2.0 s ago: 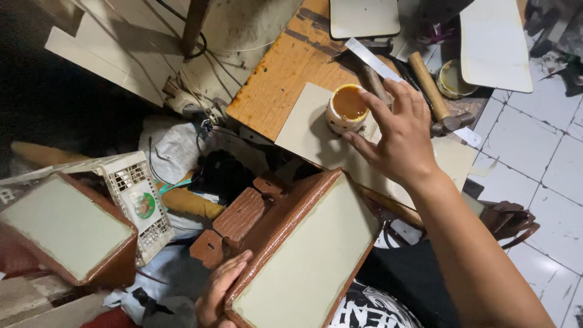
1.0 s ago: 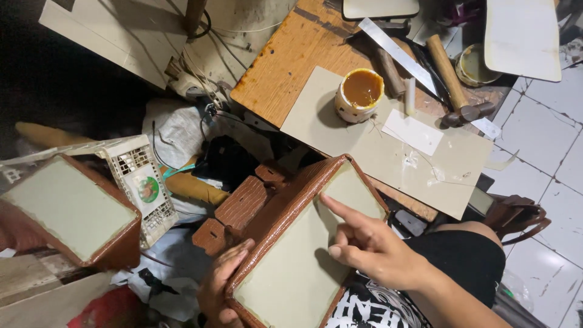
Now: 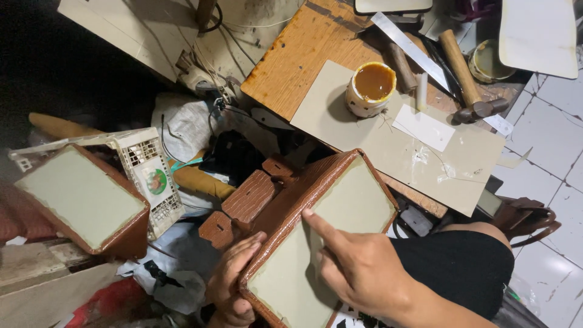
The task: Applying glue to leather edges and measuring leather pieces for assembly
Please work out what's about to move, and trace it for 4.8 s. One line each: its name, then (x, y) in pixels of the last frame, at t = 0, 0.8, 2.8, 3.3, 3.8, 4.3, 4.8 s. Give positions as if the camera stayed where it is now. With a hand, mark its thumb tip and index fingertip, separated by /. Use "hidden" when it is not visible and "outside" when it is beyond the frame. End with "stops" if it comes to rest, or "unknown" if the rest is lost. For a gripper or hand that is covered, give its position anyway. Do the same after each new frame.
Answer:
left hand: (240, 307)/(256, 248) (240, 306)/(258, 248) (233, 299)/(253, 240) (240, 298)/(258, 239) (237, 300)/(253, 240) (229, 295)/(253, 239) (230, 291)/(254, 237)

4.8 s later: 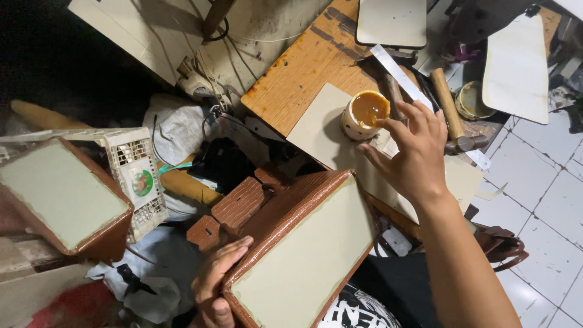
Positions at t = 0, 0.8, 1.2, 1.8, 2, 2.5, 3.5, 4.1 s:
brown leather bag with pale base panel: (291, 244) (295, 252) (295, 253) (294, 252) (294, 252) (294, 256) (296, 256) (294, 249)
left hand: (217, 304)/(243, 249) (223, 318)/(248, 258) (225, 319)/(250, 258) (225, 322)/(250, 260) (225, 322)/(251, 261) (225, 322)/(251, 261) (226, 322)/(251, 260) (222, 317)/(247, 256)
right hand: (361, 148)/(379, 120) (320, 272)/(315, 214) (303, 291)/(291, 235) (301, 291)/(290, 244) (292, 300)/(276, 258) (283, 308)/(265, 268) (336, 248)/(321, 215) (366, 207)/(361, 179)

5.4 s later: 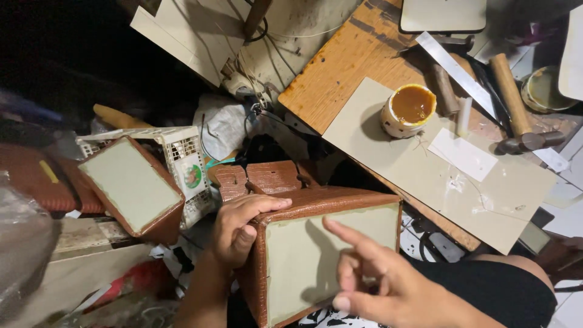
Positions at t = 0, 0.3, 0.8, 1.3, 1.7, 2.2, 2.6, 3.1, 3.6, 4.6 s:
brown leather bag with pale base panel: (314, 244) (316, 249) (326, 252) (327, 252) (327, 250) (327, 254) (316, 244) (315, 244) (320, 246) (323, 245)
left hand: (247, 231)/(286, 206) (257, 240)/(292, 211) (277, 241)/(306, 215) (283, 245)/(309, 218) (284, 247)/(310, 218) (274, 242)/(305, 216) (257, 222)/(285, 200) (261, 215)/(290, 202) (278, 221)/(302, 206) (297, 230)/(315, 212)
right hand: (339, 296)/(329, 217) (324, 294)/(319, 213) (330, 296)/(334, 220) (314, 290)/(307, 231) (324, 278)/(309, 239) (378, 197)/(388, 155) (400, 145)/(420, 105) (401, 163)/(415, 149) (323, 292)/(324, 214) (330, 267)/(318, 229)

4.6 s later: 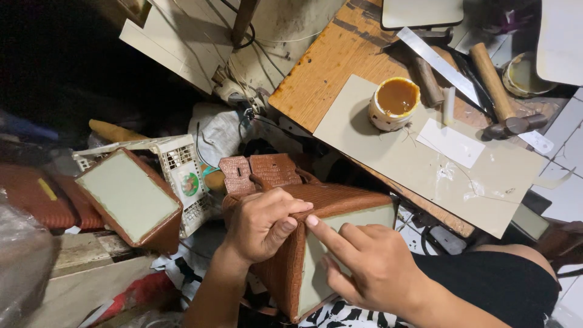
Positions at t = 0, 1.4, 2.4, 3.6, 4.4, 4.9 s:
left hand: (292, 223)/(310, 206) (273, 209)/(293, 199) (292, 204)/(307, 197) (299, 207)/(313, 199) stops
right hand: (328, 258)/(313, 221) (385, 134)/(408, 91) (323, 286)/(320, 204) (331, 243)/(317, 207) (329, 256)/(312, 222) (329, 253)/(311, 221)

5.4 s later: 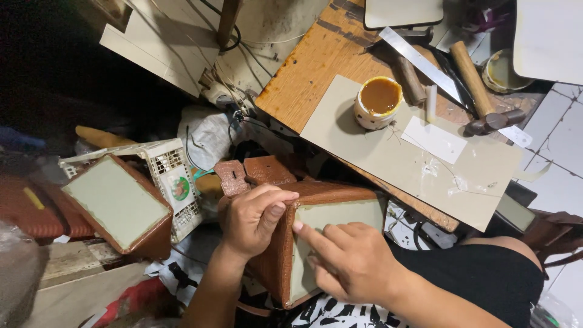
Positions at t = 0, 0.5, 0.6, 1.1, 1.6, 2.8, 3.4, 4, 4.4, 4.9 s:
brown leather bag with pale base panel: (312, 232) (313, 233) (313, 233) (314, 236) (300, 242) (304, 208) (302, 206) (302, 199) (305, 196) (308, 199)
left hand: (280, 205)/(296, 197) (282, 208)/(297, 198) (282, 209)/(297, 198) (286, 214)/(300, 202) (269, 223)/(288, 205) (250, 249)/(242, 187) (232, 216)/(251, 171) (238, 210)/(250, 167) (243, 208)/(255, 166) (249, 210)/(261, 166)
right hand: (314, 258)/(296, 227) (308, 281)/(302, 212) (310, 296)/(305, 214) (315, 273)/(317, 206) (321, 243)/(328, 168) (333, 193)/(365, 127) (348, 188)/(382, 122) (367, 129)/(384, 98) (365, 151)/(382, 126) (318, 200)/(333, 124)

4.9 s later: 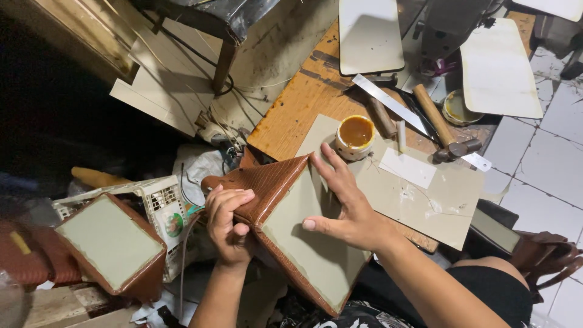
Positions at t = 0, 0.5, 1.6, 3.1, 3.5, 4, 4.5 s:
right hand: (305, 227)/(314, 158) (296, 237)/(301, 170) (292, 232)/(302, 176) (282, 259)/(288, 197) (283, 267)/(284, 208) (341, 167)/(358, 135) (344, 166)/(362, 128)

